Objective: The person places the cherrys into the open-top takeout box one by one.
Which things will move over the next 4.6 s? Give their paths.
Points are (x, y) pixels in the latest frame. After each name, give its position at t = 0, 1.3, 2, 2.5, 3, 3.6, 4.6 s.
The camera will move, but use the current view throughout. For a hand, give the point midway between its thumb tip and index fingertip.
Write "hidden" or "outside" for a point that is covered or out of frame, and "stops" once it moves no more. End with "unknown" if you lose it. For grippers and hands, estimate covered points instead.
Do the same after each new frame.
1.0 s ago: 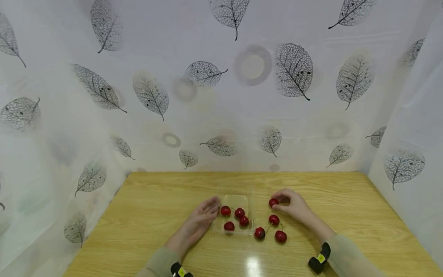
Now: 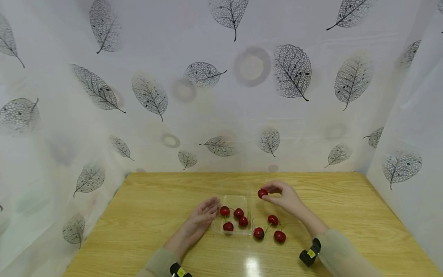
red cherry: (262, 193) (236, 210) (235, 217) (234, 217) stops
right hand: (262, 193) (235, 210) (233, 217) (233, 218) (233, 218) (234, 212) (249, 204)

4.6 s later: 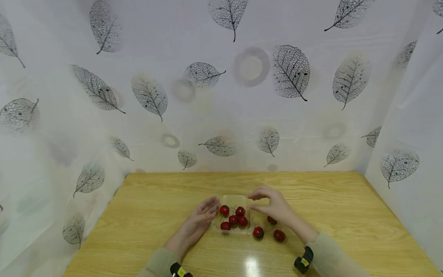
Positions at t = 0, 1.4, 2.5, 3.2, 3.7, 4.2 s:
right hand: (249, 203) (270, 211) (270, 218) (270, 220) (270, 218) (270, 213)

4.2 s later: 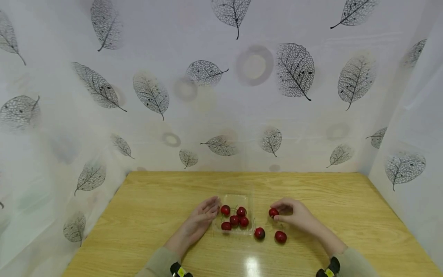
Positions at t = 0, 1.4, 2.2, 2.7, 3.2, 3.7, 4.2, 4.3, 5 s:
red cherry: (273, 213) (255, 199) (243, 202) (238, 203) (237, 205) (234, 210) stops
right hand: (272, 214) (254, 199) (242, 202) (237, 204) (236, 207) (234, 209) (235, 207) (236, 205) (247, 201)

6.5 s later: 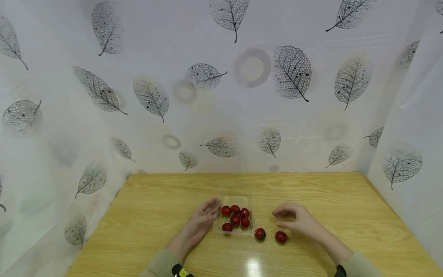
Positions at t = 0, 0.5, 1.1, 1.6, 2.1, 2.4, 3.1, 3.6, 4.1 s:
red cherry: (281, 237) (281, 237) (281, 241) (281, 240) (280, 235) (278, 229) (272, 218) (267, 213) (260, 207)
right hand: (273, 220) (275, 228) (277, 238) (277, 239) (277, 233) (276, 228) (270, 216) (266, 211) (259, 205)

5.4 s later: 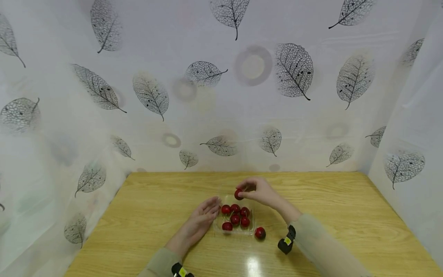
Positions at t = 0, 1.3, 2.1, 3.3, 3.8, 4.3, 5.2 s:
right hand: (237, 192) (235, 198) (240, 189) (263, 208) (265, 218) (263, 227) (260, 234)

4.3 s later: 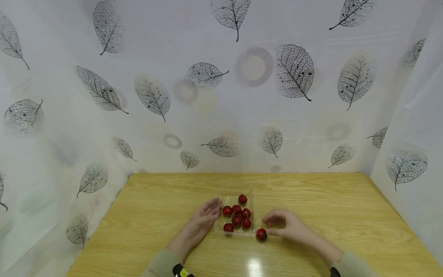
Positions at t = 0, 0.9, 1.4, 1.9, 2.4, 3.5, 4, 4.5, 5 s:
red cherry: (262, 235) (261, 234) (261, 233) (265, 229) (270, 216) (245, 193) (239, 198) (238, 200) (238, 201)
right hand: (264, 228) (261, 235) (261, 235) (265, 231) (270, 217) (246, 194) (239, 198) (238, 201) (238, 201)

